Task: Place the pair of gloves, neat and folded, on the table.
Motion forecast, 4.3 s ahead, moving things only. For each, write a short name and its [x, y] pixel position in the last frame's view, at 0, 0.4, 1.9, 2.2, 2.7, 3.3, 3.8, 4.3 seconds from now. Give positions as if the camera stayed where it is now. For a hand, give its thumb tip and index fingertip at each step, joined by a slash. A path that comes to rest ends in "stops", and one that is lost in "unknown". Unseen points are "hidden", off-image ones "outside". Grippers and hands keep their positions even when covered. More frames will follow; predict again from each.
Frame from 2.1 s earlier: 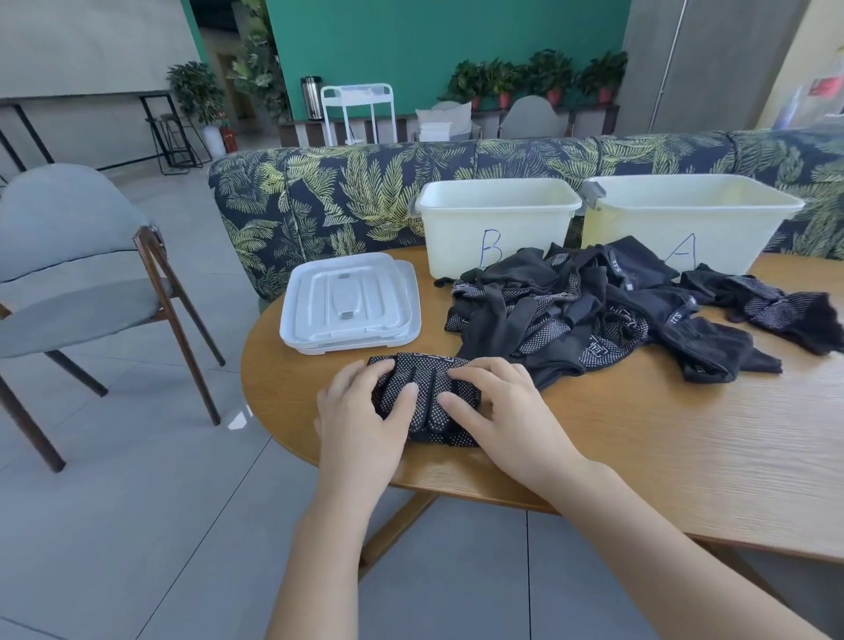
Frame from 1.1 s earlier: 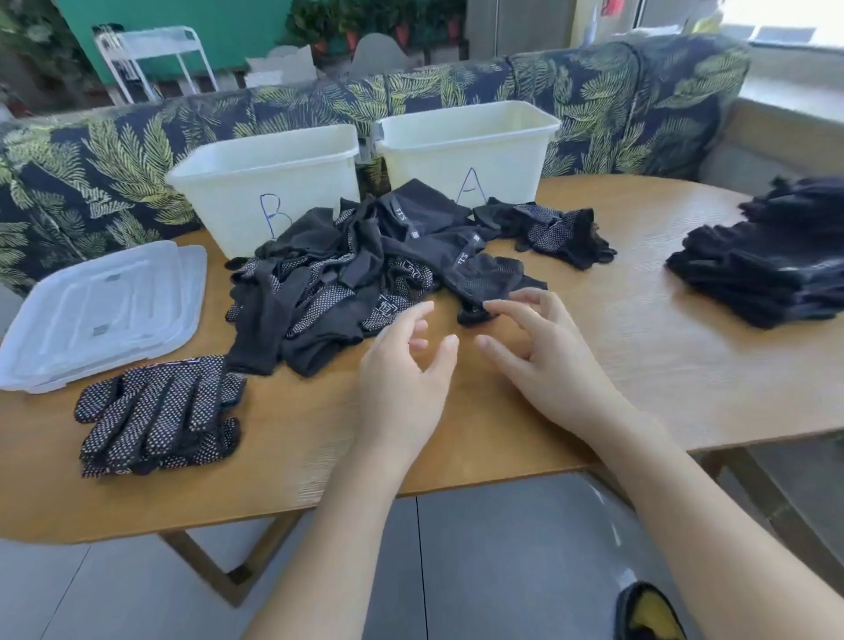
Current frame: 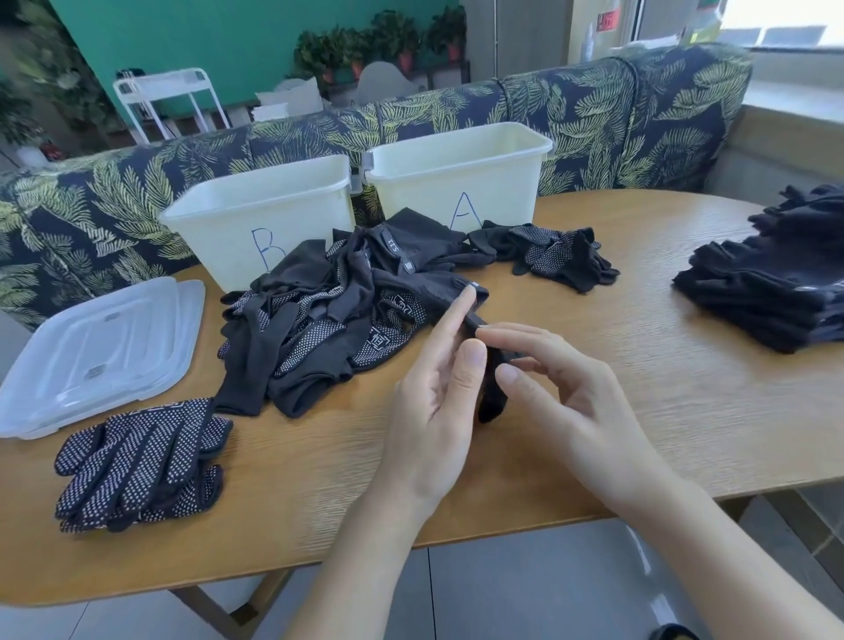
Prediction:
black fingerless glove: [485, 369] [462, 367] [447, 407] [448, 418] [443, 416] [433, 421] stops
black fingerless glove with 5.11 strap: [442, 290] [442, 290] [442, 290] [442, 290] [442, 290] [440, 296] [436, 288] [469, 286]
left hand: [476, 346]/[473, 297] [455, 342]/[439, 315] [451, 407]/[445, 379] [441, 397]/[436, 375] [440, 372]/[431, 355] [442, 364]/[434, 350] [439, 361]/[434, 349] [436, 349]/[435, 324]
right hand: [502, 373]/[482, 338] [519, 360]/[500, 334] [472, 410]/[467, 381] [487, 369]/[483, 348] [474, 305]/[477, 299] [450, 336]/[459, 308] [472, 289]/[476, 292] [499, 272]/[500, 272]

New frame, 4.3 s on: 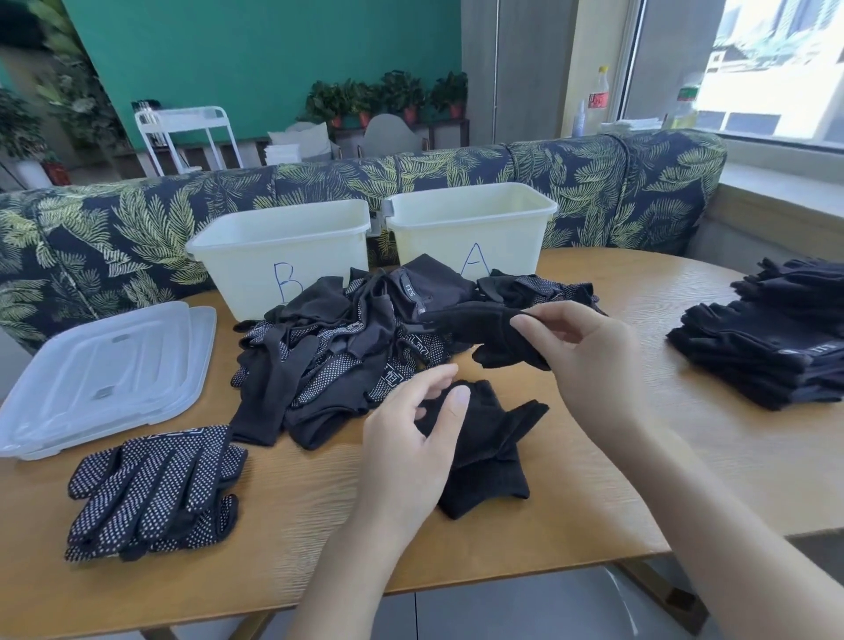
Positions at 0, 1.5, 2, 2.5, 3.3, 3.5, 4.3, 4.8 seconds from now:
black fingerless glove: [483, 449] [483, 449] [483, 449] [505, 490] [583, 623] outside [637, 596] [707, 569]
black fingerless glove with 5.11 strap: [488, 331] [462, 398] [465, 419] [474, 428] [524, 486] [551, 506] [594, 487] [646, 470]
left hand: [460, 389]/[458, 365] [438, 439]/[440, 366] [441, 443]/[430, 373] [463, 440]/[468, 402] [530, 541]/[546, 495] [552, 567]/[556, 504] [581, 519]/[558, 454] [623, 464]/[616, 409]
right hand: [519, 321]/[519, 321] [505, 391]/[508, 373] [499, 420]/[509, 384] [496, 437]/[504, 409] [585, 565]/[573, 474] [590, 561]/[575, 482] [630, 520]/[617, 452] [687, 495]/[688, 442]

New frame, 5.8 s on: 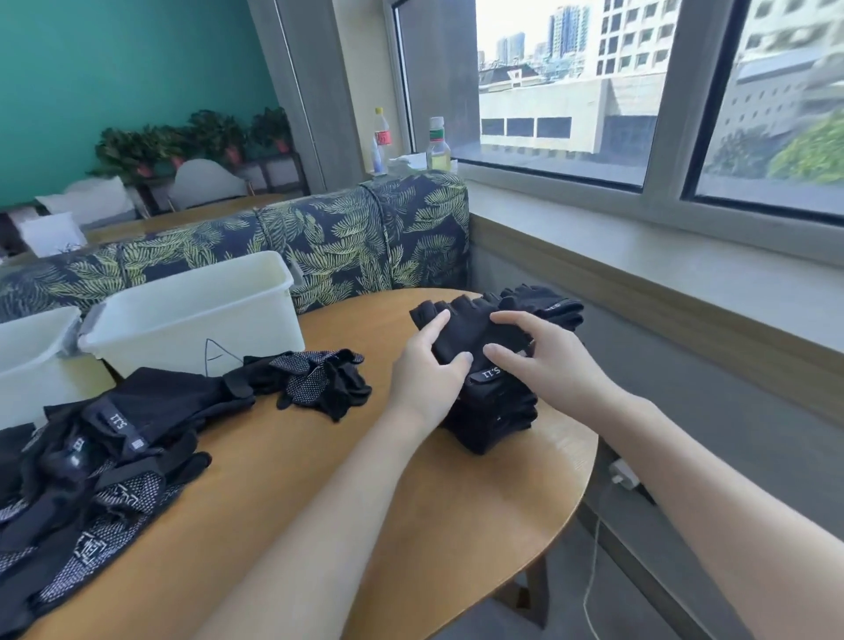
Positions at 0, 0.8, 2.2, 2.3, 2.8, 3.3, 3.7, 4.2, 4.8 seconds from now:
black fingerless glove with 5.11 strap: [472, 338] [472, 364] [450, 373] stops
black knit glove with dotted palm: [324, 383] [324, 383] [316, 381] [316, 381] [302, 454] [319, 457] [297, 471] [244, 503] [230, 527]
left hand: [468, 353]/[449, 310] [456, 382]/[437, 347] [195, 567]/[179, 518] [204, 563]/[188, 513] [211, 566]/[194, 510] [232, 574]/[227, 509] [224, 573]/[217, 503] [183, 553]/[173, 495] [187, 564]/[184, 529]
right hand: [488, 347]/[490, 314] [504, 377]/[514, 354] [293, 437]/[323, 393] [291, 436]/[324, 390] [270, 538]/[289, 479] [300, 481]/[324, 492] [288, 510]/[286, 458] [225, 579]/[198, 502] [206, 589]/[208, 496]

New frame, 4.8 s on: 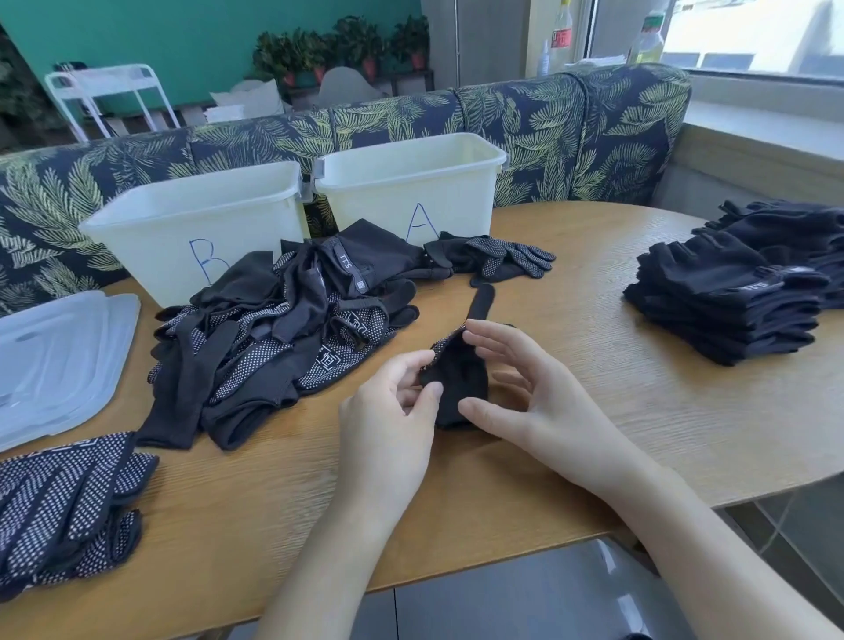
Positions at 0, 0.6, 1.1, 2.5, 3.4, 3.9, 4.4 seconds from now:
black knit glove with dotted palm: [459, 369] [439, 406] [433, 406] [423, 426] [433, 421] [436, 415] [446, 425]
left hand: [435, 384]/[437, 353] [410, 403]/[394, 379] [418, 392]/[406, 355] [459, 474]/[442, 441] [452, 509]/[443, 481] [431, 484]/[425, 482] [431, 443]/[427, 421]
right hand: [464, 405]/[468, 326] [458, 392]/[450, 337] [447, 409]/[443, 349] [466, 360]/[465, 328] [471, 388]/[475, 393] [488, 376]/[489, 390] [440, 424]/[437, 375]

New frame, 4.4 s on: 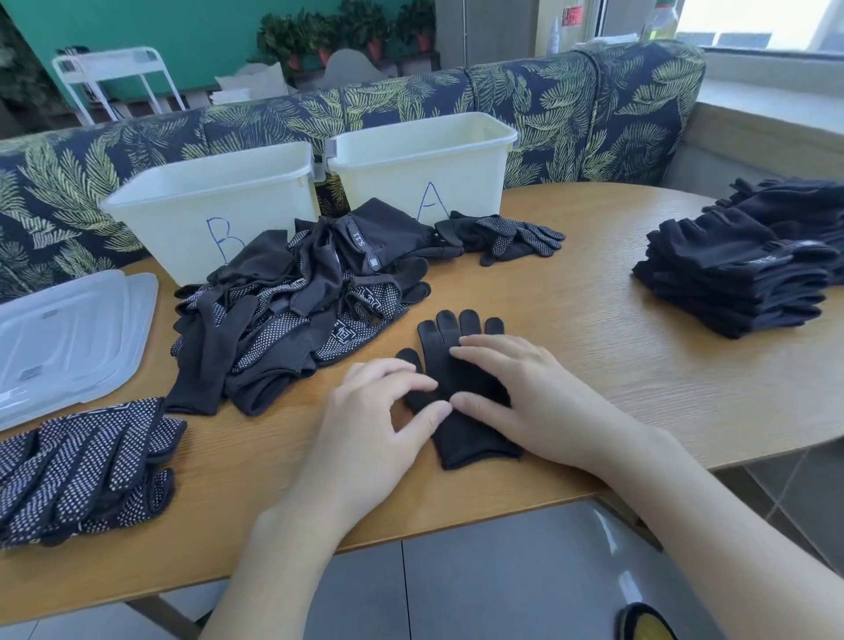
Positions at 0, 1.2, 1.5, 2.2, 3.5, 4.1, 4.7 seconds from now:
black knit glove with dotted palm: [462, 385] [419, 388] stops
black knit glove with dotted palm and logo: [344, 338] [332, 338] [328, 338] [354, 336] [384, 354] [382, 379] [375, 344]
left hand: [445, 407]/[441, 388] [303, 356]/[297, 330] [283, 334]/[283, 319] [318, 307]/[309, 294] [349, 295]/[335, 274] [370, 341]/[389, 293] [335, 321]/[351, 277]
right hand: [453, 391]/[449, 347] [397, 381]/[398, 359] [401, 384]/[401, 362] [393, 365]/[385, 324] [427, 313]/[428, 316] [415, 317]/[410, 299] [411, 318]/[408, 312]

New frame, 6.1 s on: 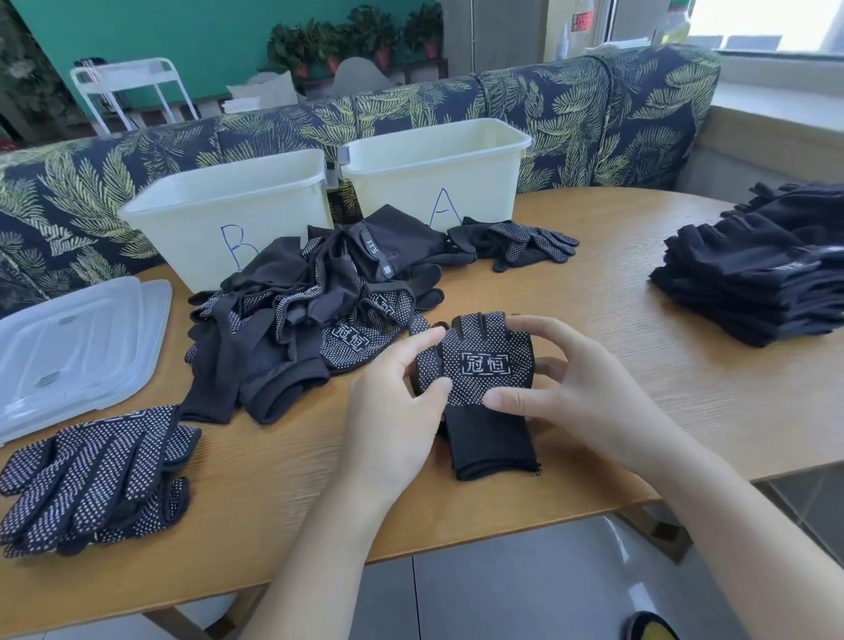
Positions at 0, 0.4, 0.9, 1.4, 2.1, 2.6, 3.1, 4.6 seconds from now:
black knit glove with dotted palm and logo: [480, 387] [482, 388] [482, 391] [478, 390] [481, 390] [481, 390] [484, 397] [485, 407]
left hand: [442, 379]/[442, 326] [446, 385]/[443, 330] [446, 385]/[436, 338] [421, 377]/[420, 342] [452, 381]/[455, 365] [488, 414]/[471, 366] [486, 426]/[470, 370] [492, 444]/[478, 383]
right hand: [488, 406]/[500, 322] [492, 411]/[502, 342] [494, 426]/[499, 367] [468, 416]/[473, 381] [485, 390]/[487, 366] [501, 353]/[502, 329] [510, 351]/[510, 326] [504, 330]/[502, 324]

